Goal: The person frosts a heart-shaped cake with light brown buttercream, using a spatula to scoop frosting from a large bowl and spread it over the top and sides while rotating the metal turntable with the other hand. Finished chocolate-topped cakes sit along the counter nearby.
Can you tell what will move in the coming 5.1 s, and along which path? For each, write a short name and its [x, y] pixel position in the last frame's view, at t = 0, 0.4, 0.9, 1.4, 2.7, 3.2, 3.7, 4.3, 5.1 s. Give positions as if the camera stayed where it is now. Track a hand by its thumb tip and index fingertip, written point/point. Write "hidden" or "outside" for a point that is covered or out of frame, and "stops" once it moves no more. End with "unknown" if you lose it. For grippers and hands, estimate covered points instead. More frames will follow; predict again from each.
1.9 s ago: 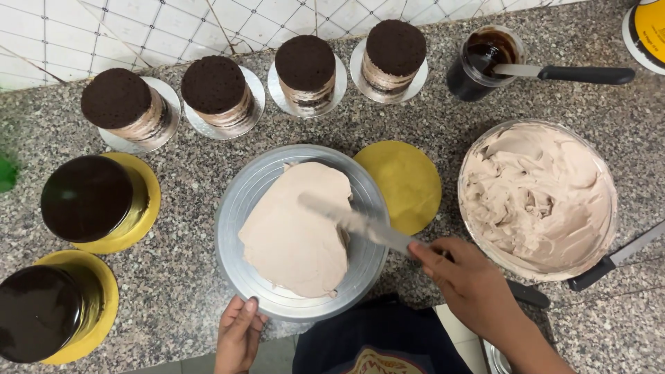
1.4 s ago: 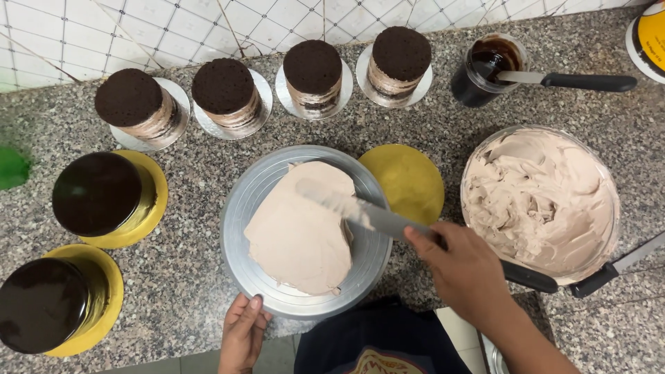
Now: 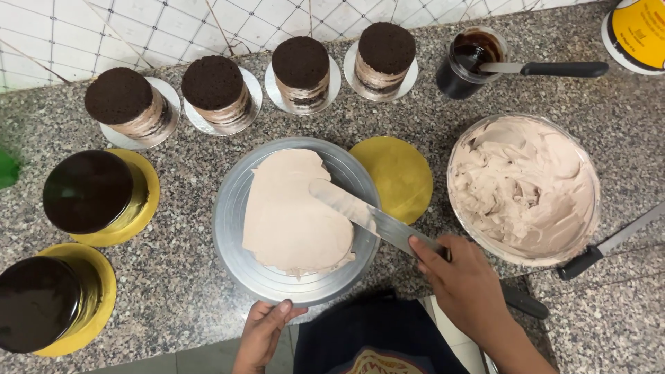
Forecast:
long icing spatula with black handle: [416, 243] [394, 268] [502, 276] [526, 306] [163, 184] [184, 203] [210, 236] [216, 260] [206, 270]
round metal turntable: [297, 221] [299, 221] [298, 219] [303, 217] [276, 217] [279, 215] [280, 213] [279, 213] [275, 219]
heart-shaped frosted cake: [294, 215] [297, 213] [297, 212] [304, 209] [281, 210] [285, 214] [282, 211] [275, 207] [265, 208]
left hand: [284, 302]/[295, 293] [287, 300]/[297, 291] [261, 294]/[268, 277] [262, 290]/[272, 279] [273, 294]/[284, 286] [273, 291]/[283, 280] [273, 289]/[282, 279] [264, 285]/[272, 275] [257, 288]/[255, 273]
right hand: [421, 269]/[413, 241] [404, 295]/[388, 266] [484, 314]/[498, 284] [520, 330]/[506, 318] [187, 216]/[185, 209] [218, 235]/[204, 225] [246, 257]/[235, 249] [246, 279]/[239, 265] [231, 285]/[229, 275]

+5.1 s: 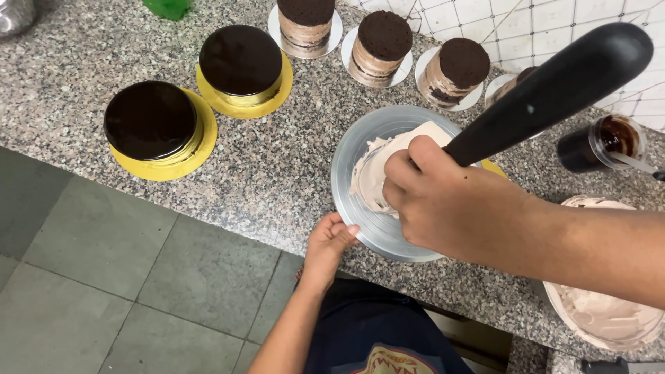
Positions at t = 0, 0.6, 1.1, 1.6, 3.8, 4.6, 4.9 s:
long icing spatula with black handle: [426, 175] [437, 154] [455, 162] [455, 171] outside [620, 351] [527, 246]
round metal turntable: [407, 183] [407, 184] [408, 183] [410, 183] [414, 198] [414, 191] [413, 184]
heart-shaped frosted cake: [405, 169] [412, 178] [414, 177] [415, 176] [417, 195] [424, 187] [426, 178]
left hand: [357, 229]/[356, 217] [368, 242]/[366, 221] [369, 244]/[372, 229] [365, 240]/[367, 228] [367, 247]/[372, 239] [360, 238]/[365, 237] [367, 238]/[372, 235]
right hand: [440, 198]/[447, 188] [457, 183]/[460, 172] [467, 191]/[468, 177] [460, 197]/[463, 187] outside [655, 366]/[634, 336] [555, 281]/[492, 245]

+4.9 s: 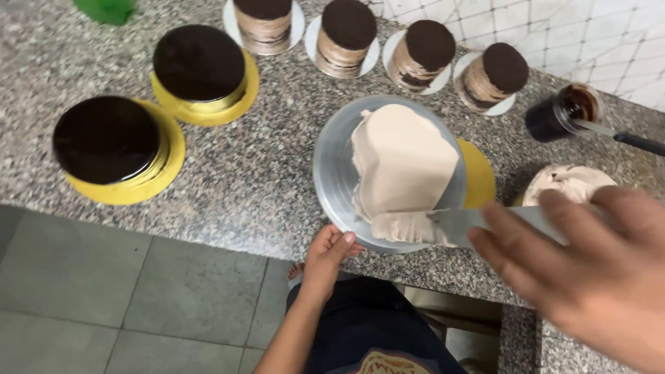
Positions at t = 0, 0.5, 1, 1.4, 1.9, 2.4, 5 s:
long icing spatula with black handle: [509, 226] [449, 194] [454, 174] [443, 180] [422, 175] [435, 169] [570, 336]
left hand: [349, 234]/[354, 230] [351, 234]/[356, 230] [369, 245]/[375, 240] [354, 238]/[359, 231] [353, 234]/[352, 221] [343, 223]/[341, 210] unknown
right hand: [540, 258]/[475, 230] [475, 232]/[434, 206] [459, 206]/[450, 183] [462, 210]/[450, 194] [445, 212]/[452, 197] [454, 196]/[460, 188] [572, 357]/[554, 344]

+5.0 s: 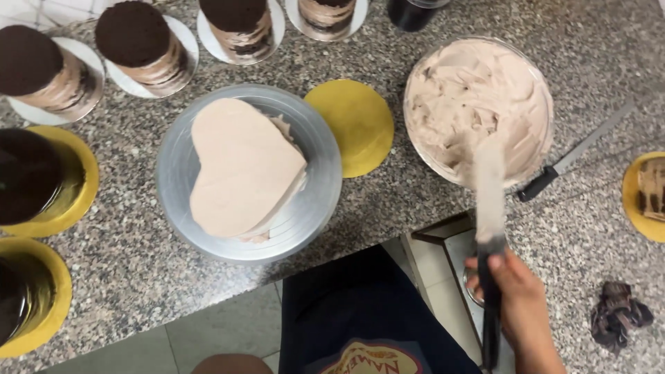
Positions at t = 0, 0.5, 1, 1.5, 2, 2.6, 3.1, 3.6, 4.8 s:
long icing spatula with black handle: [490, 237] [492, 249] [566, 272] [498, 240] [409, 224] [340, 212] [331, 217] [312, 270] [431, 288]
round metal turntable: [249, 175] [249, 175] [249, 175] [254, 182] [258, 189] stops
heart-shaped frosted cake: [244, 168] [244, 168] [244, 168] [248, 176] [251, 184] [252, 185] [249, 188] [256, 184] [258, 182]
right hand: [495, 259]/[481, 250] [497, 249]/[484, 256] [554, 277]/[551, 289] [490, 267]/[502, 243] [413, 264]/[416, 219] [344, 238]/[332, 198] [337, 249]/[322, 215] [333, 301]/[309, 263] [426, 318]/[440, 287]

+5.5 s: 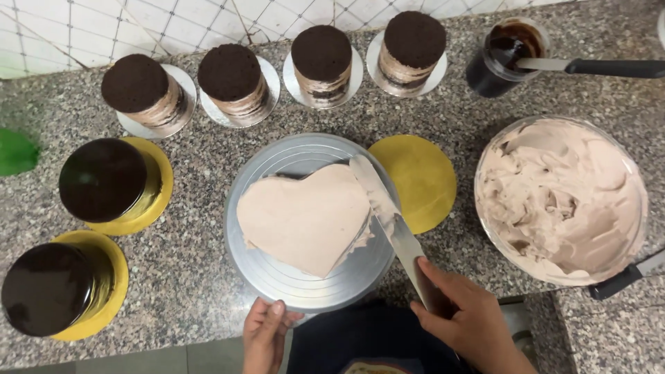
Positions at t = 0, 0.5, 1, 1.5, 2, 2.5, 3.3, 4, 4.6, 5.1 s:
long icing spatula with black handle: [418, 270] [405, 259] [381, 282] [432, 251] [490, 298] [454, 355] [373, 297] [326, 325] [389, 314] [339, 305]
heart-shaped frosted cake: [306, 217] [304, 222] [309, 220] [307, 220] [317, 218] [313, 224] [319, 227] [322, 226] [319, 223] [325, 226]
left hand: [276, 303]/[285, 291] [284, 304]/[292, 289] [287, 304]/[295, 289] [288, 302]/[294, 284] [265, 284]/[271, 269] [277, 306]/[289, 296] [254, 280]/[262, 273] [285, 312]/[298, 292] [250, 274]/[258, 266] [274, 300]/[286, 292]
right hand: [415, 311]/[422, 258] [405, 300]/[408, 247] [391, 324]/[380, 267] [452, 309]/[441, 285] [487, 334]/[492, 313] outside/[458, 359] [374, 348]/[378, 292] outside/[337, 332] [381, 360]/[394, 309] [343, 359]/[345, 308]

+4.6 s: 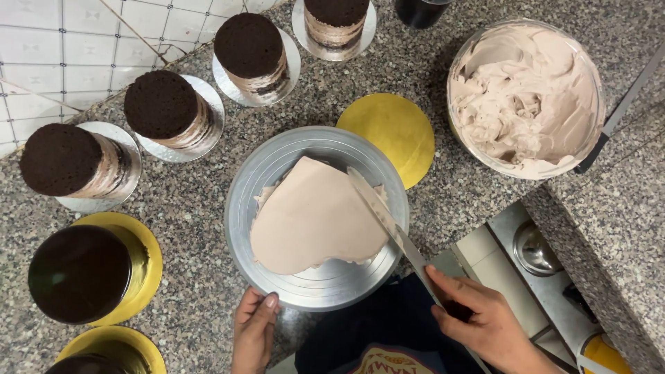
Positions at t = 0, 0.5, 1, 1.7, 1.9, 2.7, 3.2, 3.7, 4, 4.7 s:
long icing spatula with black handle: [424, 272] [377, 286] [421, 259] [445, 287] [545, 220] [472, 288] [502, 248] [481, 227] [467, 228] [466, 240]
heart-shaped frosted cake: [316, 217] [322, 218] [321, 220] [318, 213] [318, 214] [322, 209] [316, 212] [299, 217] stops
left hand: [271, 298]/[275, 286] [306, 311]/[313, 297] [272, 300]/[278, 289] [299, 307]/[307, 294] [290, 305]/[296, 287] [281, 302]/[288, 288] [225, 270]/[247, 262] [213, 239]/[228, 228] [215, 229]/[226, 221] [217, 246]/[230, 238]
right hand: [436, 316]/[426, 265] [404, 334]/[383, 287] [432, 307]/[423, 255] [445, 306]/[430, 278] [529, 244]/[526, 235] [469, 314]/[475, 293] [490, 270]/[505, 233] [472, 245]/[471, 210] [454, 241]/[451, 209] [453, 253]/[443, 217]

